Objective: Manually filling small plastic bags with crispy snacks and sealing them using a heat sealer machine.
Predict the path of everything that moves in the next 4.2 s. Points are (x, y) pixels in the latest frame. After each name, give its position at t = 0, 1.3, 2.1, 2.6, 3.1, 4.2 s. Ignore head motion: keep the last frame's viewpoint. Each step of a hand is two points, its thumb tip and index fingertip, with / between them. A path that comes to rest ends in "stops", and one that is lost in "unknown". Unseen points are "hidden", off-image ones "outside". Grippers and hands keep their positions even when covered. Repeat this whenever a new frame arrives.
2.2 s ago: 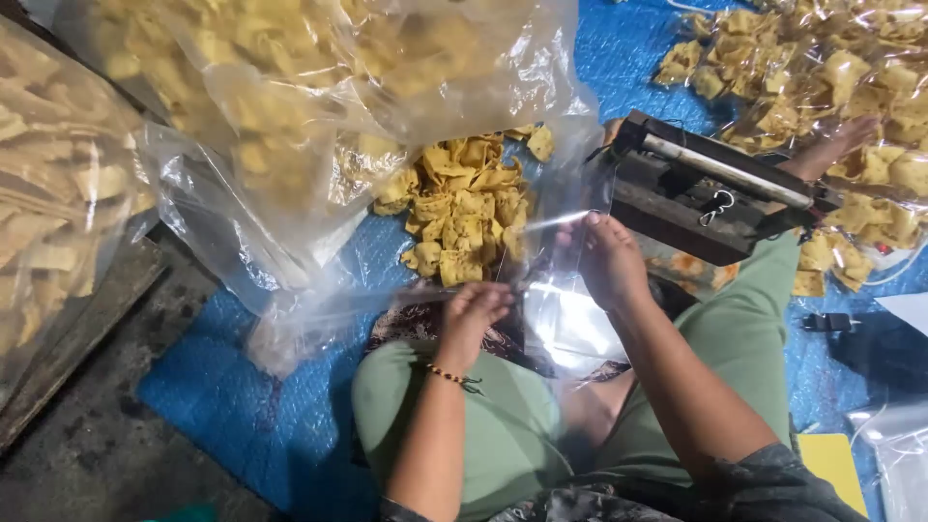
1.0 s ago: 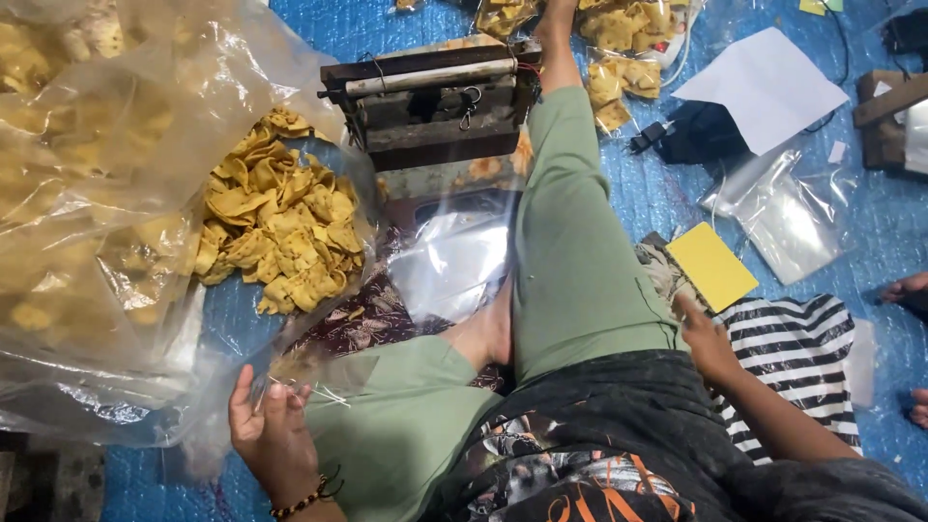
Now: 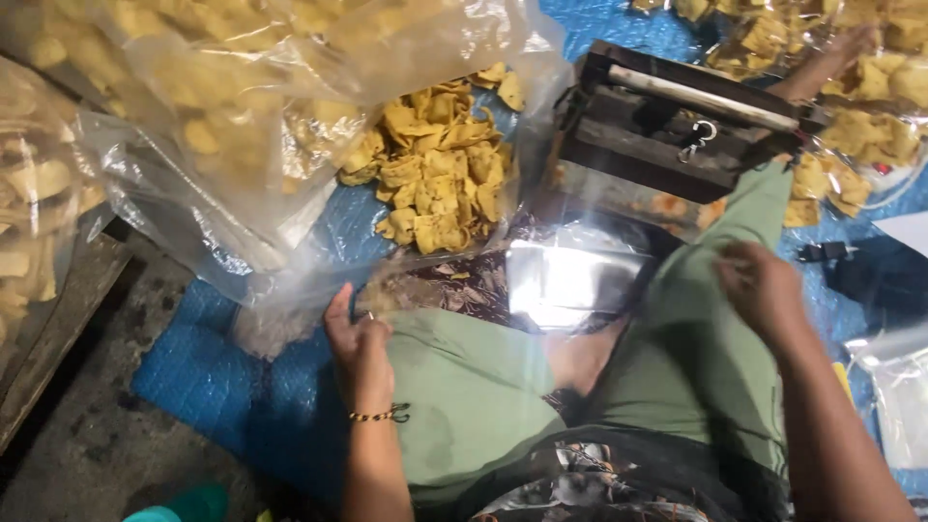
small clear plastic bag: (410, 293) (429, 279) (511, 318) (527, 328) (526, 355) (521, 360)
yellow crispy chip: hidden (503, 178) (563, 298) (586, 301) (542, 336) (520, 345)
left hand: (376, 328)/(349, 289) (390, 291)/(391, 287) (475, 326)/(479, 304) (505, 345)/(509, 309) (508, 349)/(507, 300) (509, 360)/(518, 314)
right hand: (721, 270)/(729, 256) (506, 173)/(511, 157) (563, 297)/(556, 274) (587, 309)/(593, 275) (558, 341)/(550, 323) (537, 347)/(528, 331)

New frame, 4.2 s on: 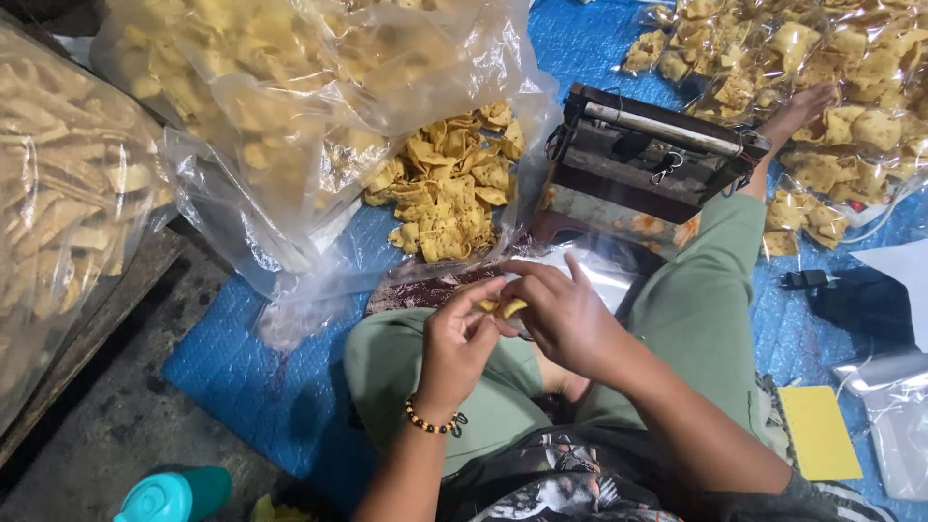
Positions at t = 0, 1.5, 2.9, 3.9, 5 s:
small clear plastic bag: (505, 322) (517, 405) (483, 354) (505, 386) (518, 397)
yellow crispy chip: (503, 307) (516, 421) (482, 360) (503, 394) (516, 406)
yellow crispy chip: hidden hidden hidden (519, 310) (550, 283)
left hand: (495, 324)/(503, 283) (523, 376)/(532, 346) (467, 367)/(487, 340) (492, 395)/(496, 360) (517, 407)/(518, 361)
right hand: (517, 309)/(510, 296) (540, 377)/(539, 355) (478, 265)/(469, 250) (572, 285)/(548, 291) (593, 296)/(597, 273)

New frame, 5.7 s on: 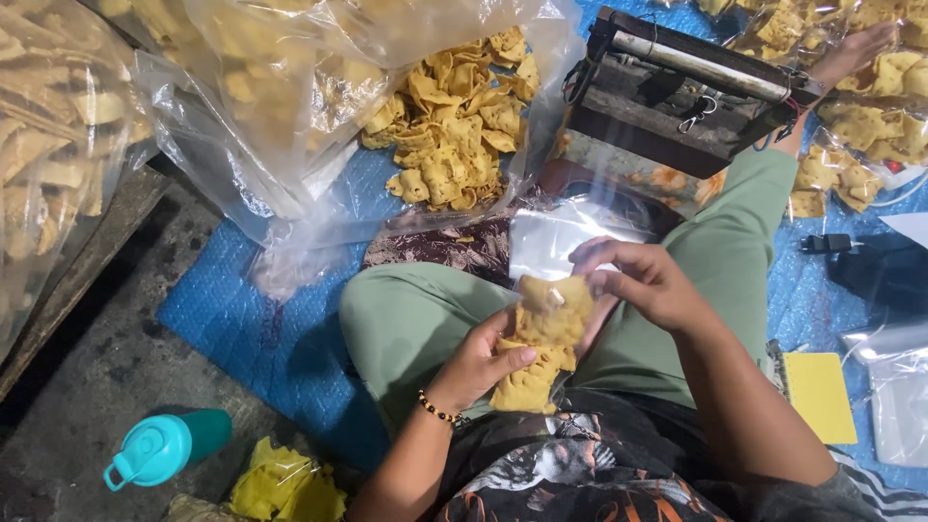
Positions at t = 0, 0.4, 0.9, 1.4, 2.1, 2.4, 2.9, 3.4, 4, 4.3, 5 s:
small clear plastic bag: (536, 357) (537, 369) (531, 379) (529, 292) (518, 323) (512, 303) (517, 298) (519, 298) stops
yellow crispy chip: (528, 377) (528, 401) (519, 412) (515, 380) (510, 345) (507, 322) (512, 320) (515, 320) (521, 318) stops
yellow crispy chip: (554, 310) (541, 340) (539, 362) (528, 291) (524, 305) (517, 284) (518, 281) (520, 280) (523, 285) stops
left hand: (535, 356)/(538, 314) (528, 354)/(540, 344) (536, 333)/(540, 303) (533, 307)/(524, 256) (509, 344)/(525, 310) (489, 319)/(525, 295) (494, 321)/(524, 291) (496, 317)/(527, 291) (495, 320)/(529, 301) stops
right hand: (592, 276)/(580, 269) (565, 342)/(566, 313) (557, 333)/(568, 336) (563, 281)/(562, 276) (505, 205)/(501, 197) (460, 212)/(475, 201) (481, 184)/(484, 166) (505, 176)/(484, 136) (452, 173)/(440, 144) (427, 194)/(415, 175) (440, 168)/(445, 152)

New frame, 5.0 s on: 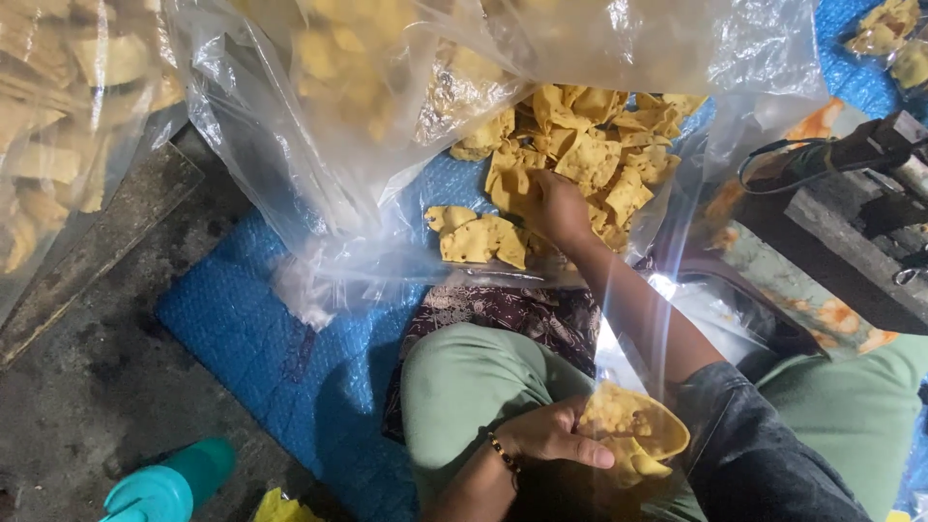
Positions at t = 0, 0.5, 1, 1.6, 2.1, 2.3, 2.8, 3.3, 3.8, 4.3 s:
small clear plastic bag: (634, 423) (634, 430) (625, 419) (620, 426) (611, 414) (598, 397) (661, 495) outside outside (535, 465)
yellow crispy chip: (629, 458) (629, 464) (620, 455) (613, 464) (603, 450) (593, 434) (622, 480) outside outside (537, 497)
yellow crispy chip: (637, 416) (637, 420) (624, 403) (621, 403) (611, 386) (600, 372) (633, 438) (678, 487) (642, 489) (528, 434)
small yellow chip piece: hidden hidden hidden (553, 221) (583, 231) (649, 300) hidden hidden hidden hidden
left hand: (600, 464)/(631, 438) (600, 463)/(620, 436) (594, 450)/(627, 423) (596, 444)/(622, 430) (604, 433)/(620, 397) (599, 430)/(603, 389) (638, 490)/(636, 433) outside/(694, 463) (636, 519)/(637, 478) (506, 476)/(542, 418)
right hand: (521, 198)/(528, 176) (518, 193)/(504, 168) (536, 191)/(541, 193) (549, 231)/(550, 212) (596, 221)/(592, 210) (653, 283)/(652, 264) outside/(721, 483) (753, 519)/(764, 510) (731, 446)/(711, 419) (549, 255)/(544, 237)

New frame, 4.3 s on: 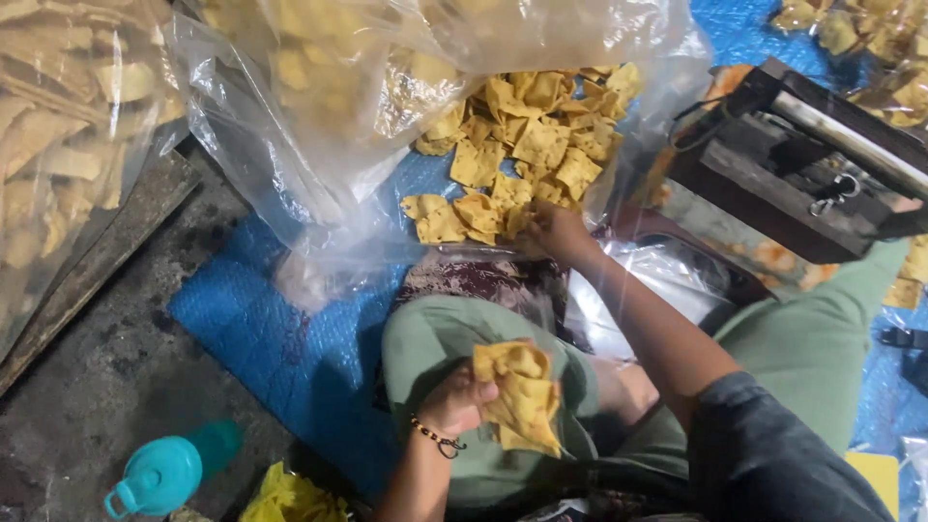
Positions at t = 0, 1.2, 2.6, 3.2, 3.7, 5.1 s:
small clear plastic bag: (519, 389) (524, 373) (702, 490) (761, 466) (784, 428) (758, 233)
yellow crispy chip: (512, 362) (522, 344) hidden hidden hidden hidden
small yellow chip piece: (519, 220) (541, 215) (699, 475) hidden hidden hidden
left hand: (493, 395)/(525, 351) (526, 385)/(539, 335) (725, 501)/(723, 440) (738, 454)/(738, 439) (736, 384)/(757, 377) (759, 152)/(754, 154)
right hand: (534, 227)/(529, 213) (552, 209)/(545, 181) (787, 476)/(811, 424) (823, 454)/(811, 453) (853, 428)/(860, 421) (860, 200)/(856, 201)

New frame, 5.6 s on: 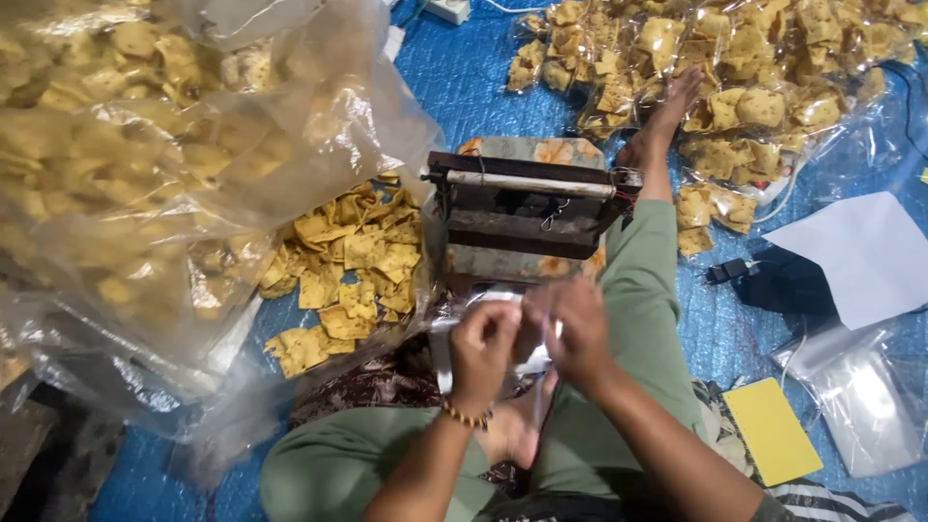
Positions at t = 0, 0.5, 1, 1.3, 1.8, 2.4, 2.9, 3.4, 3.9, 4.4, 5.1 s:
small clear plastic bag: (528, 345) (470, 443) (465, 501) (492, 481) hidden hidden hidden hidden hidden hidden hidden
small clear plastic bag: hidden hidden hidden hidden (509, 340) (491, 358) (478, 352) (382, 242) (307, 333) (313, 326) (374, 327)
yellow crispy chip: hidden hidden hidden hidden hidden hidden hidden (350, 260) (350, 260) (354, 275) (283, 370)
left hand: (518, 312)/(520, 315) (396, 430)/(400, 424) (446, 498)/(434, 479) (411, 498)/(415, 424) (482, 364)/(475, 331) (491, 391)/(496, 372) (452, 370)/(460, 354) (338, 315)/(342, 310) (278, 333)/(256, 317) (275, 320)/(274, 311) (347, 320)/(343, 317)
right hand: (531, 309)/(538, 314) (543, 386)/(530, 385) outside/(470, 511) (537, 521)/(517, 496) (561, 389)/(553, 359) (520, 359)/(532, 296) (503, 379)/(499, 371) (437, 262)/(427, 259) (407, 281)/(391, 260) (397, 276)/(399, 265) (379, 365)/(375, 356)

